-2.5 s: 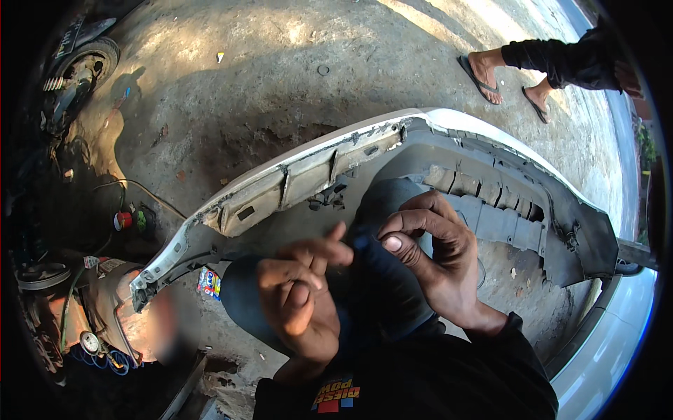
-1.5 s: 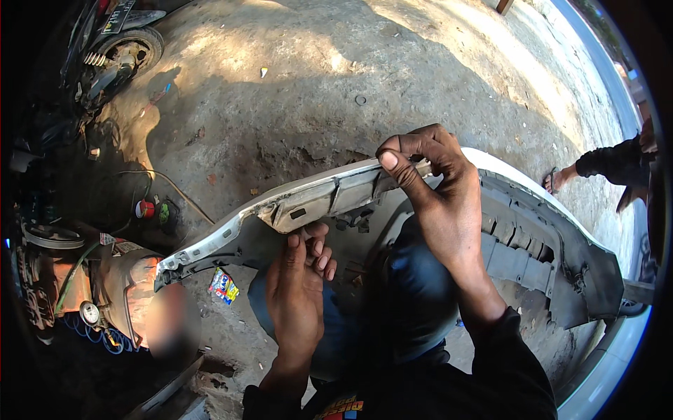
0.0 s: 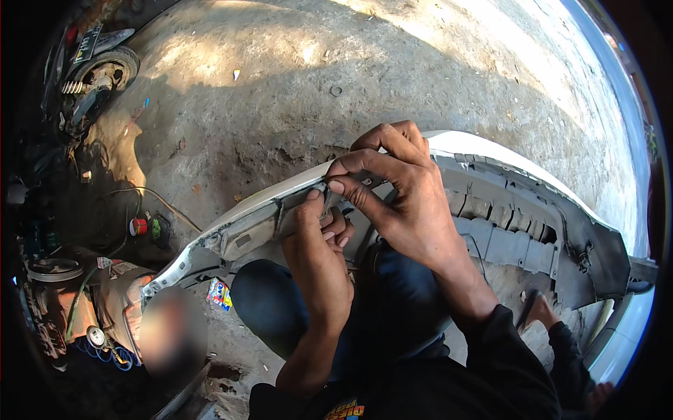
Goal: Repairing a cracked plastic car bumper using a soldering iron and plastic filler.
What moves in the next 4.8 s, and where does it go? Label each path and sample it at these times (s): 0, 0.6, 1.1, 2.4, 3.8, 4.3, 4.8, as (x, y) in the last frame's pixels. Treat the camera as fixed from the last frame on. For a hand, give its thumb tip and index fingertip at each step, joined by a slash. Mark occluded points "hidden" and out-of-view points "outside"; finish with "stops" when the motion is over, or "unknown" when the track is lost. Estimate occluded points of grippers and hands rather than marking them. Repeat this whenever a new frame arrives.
left hand: (314, 195)/(328, 206) (322, 189)/(331, 196) (321, 189)/(334, 193) (325, 188)/(333, 192) (325, 188)/(337, 192) (320, 189)/(337, 203) (322, 191)/(333, 210)
right hand: (344, 187)/(347, 169) (348, 187)/(348, 169) (358, 185)/(359, 165) (360, 185)/(356, 166) (372, 199)/(359, 182) (370, 201)/(353, 181) (363, 192)/(351, 175)

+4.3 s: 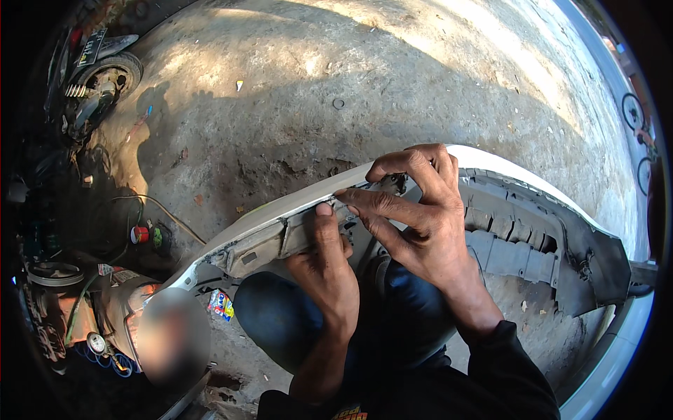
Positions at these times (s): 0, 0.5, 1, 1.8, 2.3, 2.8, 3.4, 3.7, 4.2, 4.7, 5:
small dark plastic filler piece: (336, 196) (335, 198) (336, 192) (352, 276) (359, 276) (355, 275) (359, 273) (356, 262) (346, 190) (338, 193) (339, 192)
left hand: (325, 207)/(341, 221) (327, 209)/(338, 227) (328, 258)/(330, 267) (338, 274)/(336, 270) (349, 275)/(348, 274) (347, 278)/(342, 274) (352, 277)/(339, 268) (354, 271)/(342, 262) (330, 256)/(336, 254) (334, 213)/(343, 234) (338, 206)/(338, 203)
right hand: (375, 218)/(358, 200) (368, 210)/(356, 194) (353, 203)/(351, 181) (370, 285)/(370, 266) (372, 285)/(371, 266) (362, 284)/(363, 270) (367, 276)/(355, 268) (366, 269)/(358, 258) (363, 197)/(356, 190) stops

